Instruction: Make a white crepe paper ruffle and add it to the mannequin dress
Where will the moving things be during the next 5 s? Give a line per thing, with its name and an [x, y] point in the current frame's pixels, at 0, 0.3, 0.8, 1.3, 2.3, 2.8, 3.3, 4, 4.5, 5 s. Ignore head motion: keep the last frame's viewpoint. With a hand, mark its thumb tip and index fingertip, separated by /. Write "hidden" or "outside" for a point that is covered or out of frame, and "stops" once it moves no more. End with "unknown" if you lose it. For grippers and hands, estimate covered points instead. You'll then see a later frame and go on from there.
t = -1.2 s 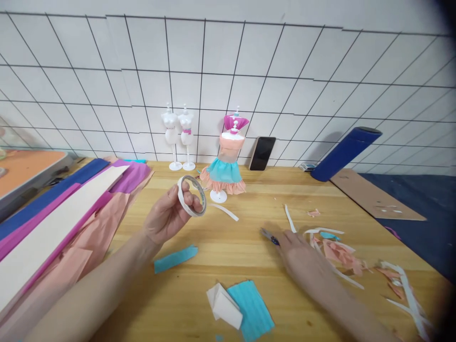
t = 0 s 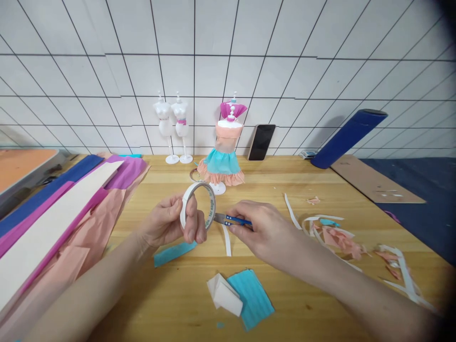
white double-sided tape roll: [198, 206] [197, 206] [192, 203] [193, 211] [210, 247] [216, 237] [209, 242] [227, 232] stops
blue thread snips: [234, 221] [251, 221] [257, 241] [274, 247] hidden hidden [282, 258] stops
white tape backing strip: [227, 239] [216, 263] [236, 231] [291, 250] stops
left hand: [185, 202]/[187, 217] [185, 202]/[187, 215] [180, 200]/[184, 211] [189, 199]/[197, 206] [189, 226]/[194, 236] [192, 252]/[195, 240] [183, 243]/[189, 244] [199, 236]/[192, 239] [200, 230]/[195, 234] [203, 245]/[198, 254]
right hand: [234, 223]/[237, 232] [249, 229]/[246, 228] [259, 244]/[263, 253] [271, 247]/[265, 242] [231, 239]/[222, 244] [239, 239]/[233, 248] [233, 249]/[228, 257] [249, 233]/[241, 238] [243, 236]/[233, 238] [242, 240]/[235, 241]

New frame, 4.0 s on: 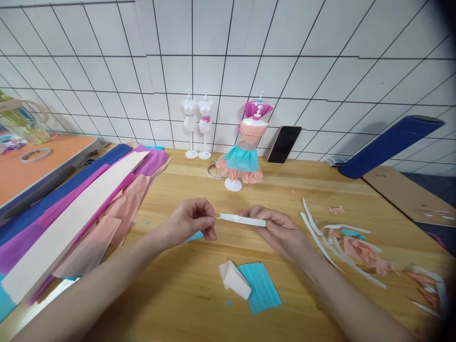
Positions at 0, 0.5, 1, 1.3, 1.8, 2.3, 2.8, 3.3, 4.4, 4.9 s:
white double-sided tape roll: [244, 219] [239, 219] [240, 223] [240, 225] [239, 226] [239, 226] [239, 226] [227, 224] [236, 235] [236, 231]
white crepe paper strip: [235, 279] [235, 279] [235, 279] [235, 279] [234, 277] [241, 272] [256, 257] [234, 250] [271, 233] [269, 230]
narrow turquoise crepe paper strip: [195, 237] [195, 237] [189, 230] [186, 227] [180, 221] [176, 210] stops
left hand: [218, 219]/[211, 221] [217, 217]/[211, 221] [218, 230]/[213, 238] [219, 231]/[216, 237] [216, 230]/[216, 236] [207, 232]/[218, 226] [198, 225]/[205, 225] [196, 219]/[201, 223] [215, 242]/[218, 247] [219, 241]/[218, 245]
right hand: [266, 223]/[257, 227] [258, 227]/[248, 228] [256, 232]/[248, 234] [259, 230]/[250, 232] [243, 277]/[240, 270] [243, 275]/[246, 272] [247, 257]/[247, 253] [232, 248]/[233, 248] [269, 232]/[267, 230] [267, 229]/[265, 227]

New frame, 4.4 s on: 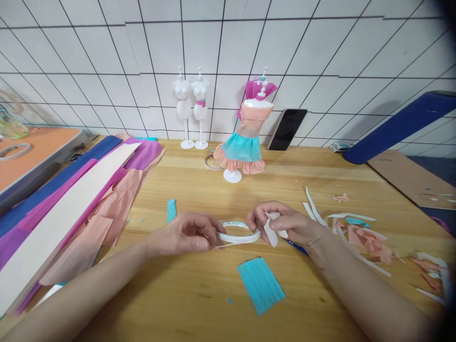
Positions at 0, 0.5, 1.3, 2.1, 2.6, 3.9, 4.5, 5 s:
white double-sided tape roll: [237, 233] [236, 227] [241, 232] [235, 174] [242, 184] [248, 178] [234, 193] [240, 185]
white crepe paper strip: [274, 228] [272, 225] [293, 228] [268, 199] [304, 185] [306, 175] [260, 208] [255, 212]
left hand: [213, 246]/[217, 249] [218, 242]/[217, 245] [212, 238]/[216, 241] [241, 197]/[231, 199] [235, 203]/[230, 208] [232, 200]/[229, 204] [224, 193]/[218, 202] [229, 204]/[229, 210]
right hand: [274, 229]/[270, 225] [271, 225]/[268, 222] [290, 226]/[285, 223] [251, 197]/[256, 203] [280, 183]/[286, 191] [316, 153]/[313, 163] [244, 197]/[250, 204] [244, 203]/[247, 217]

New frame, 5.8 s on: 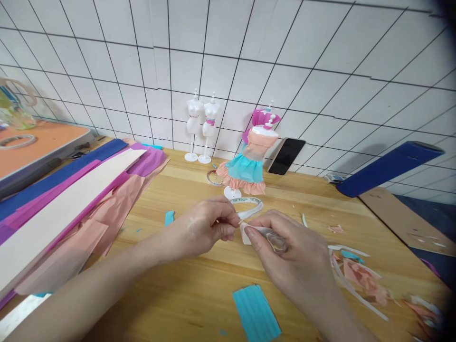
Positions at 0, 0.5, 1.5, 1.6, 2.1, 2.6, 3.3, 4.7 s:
left hand: [229, 230]/[237, 235] [234, 232]/[237, 237] [233, 225]/[229, 237] [232, 225]/[228, 237] [236, 224]/[233, 238] [235, 226]/[234, 239] [239, 227]/[236, 238] [235, 227]/[239, 236]
right hand: [251, 227]/[250, 236] [249, 225]/[246, 235] [247, 230]/[241, 239] [247, 232]/[240, 241] [248, 228]/[248, 235] stops

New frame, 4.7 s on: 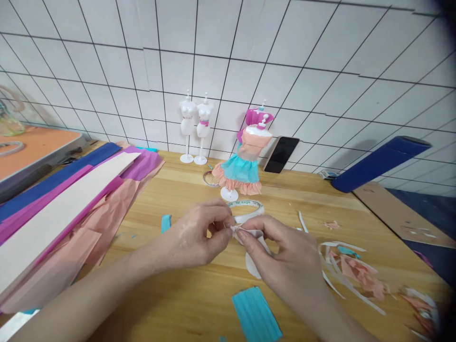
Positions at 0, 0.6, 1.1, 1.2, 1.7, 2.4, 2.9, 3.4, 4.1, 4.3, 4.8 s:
white double-sided tape roll: [244, 211] [245, 208] [240, 209] [237, 211] [238, 214] [237, 216] [238, 212] [236, 208] [239, 203] [237, 204] [227, 199]
white crepe paper strip: [250, 246] [252, 249] [245, 245] [245, 246] [244, 239] [244, 239] [239, 243] [234, 236] [233, 230] [235, 231] [233, 235]
left hand: [231, 231]/[235, 240] [228, 232]/[237, 240] [224, 231]/[230, 239] [220, 231]/[226, 239] [227, 235]/[227, 240] [226, 232]/[224, 241] [220, 229]/[218, 235] [216, 223]/[217, 229] [229, 215]/[222, 222] [224, 215]/[220, 221] [224, 213]/[216, 218]
right hand: [244, 229]/[242, 239] [245, 230]/[243, 233] [239, 230]/[232, 221] [236, 230]/[230, 219] [235, 229]/[230, 223] [241, 232]/[234, 216] [236, 230]/[232, 222] [233, 225]/[233, 215] [234, 225]/[235, 212] [234, 226]/[235, 211] [240, 222]/[237, 202]

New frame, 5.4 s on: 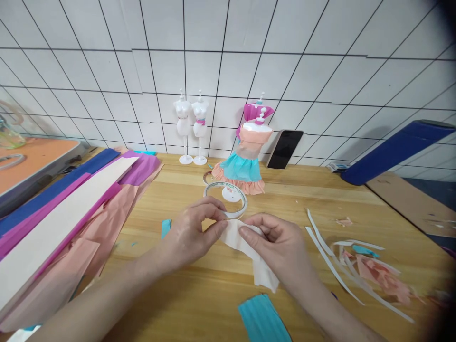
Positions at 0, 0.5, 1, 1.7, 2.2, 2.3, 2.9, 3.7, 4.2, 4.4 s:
white double-sided tape roll: [225, 199] [233, 205] stops
white crepe paper strip: [248, 249] [245, 244] [249, 244] [248, 246] [249, 247] [249, 246] [243, 248] [241, 244] [251, 270] [251, 268]
left hand: [224, 220]/[224, 228] [231, 227]/[230, 233] [236, 232]/[232, 235] [237, 235]/[230, 237] [237, 233]/[228, 237] [237, 233]/[227, 237] [237, 236]/[227, 239] [228, 227]/[231, 234] [228, 229]/[241, 238] [228, 229]/[240, 235]
right hand: [239, 227]/[242, 236] [238, 234]/[236, 242] [242, 234]/[241, 242] [242, 238]/[241, 246] [244, 238]/[242, 246] [244, 237]/[241, 247] [243, 239]/[242, 248] [244, 240]/[244, 248] [245, 237]/[244, 245] [247, 235]/[244, 245]

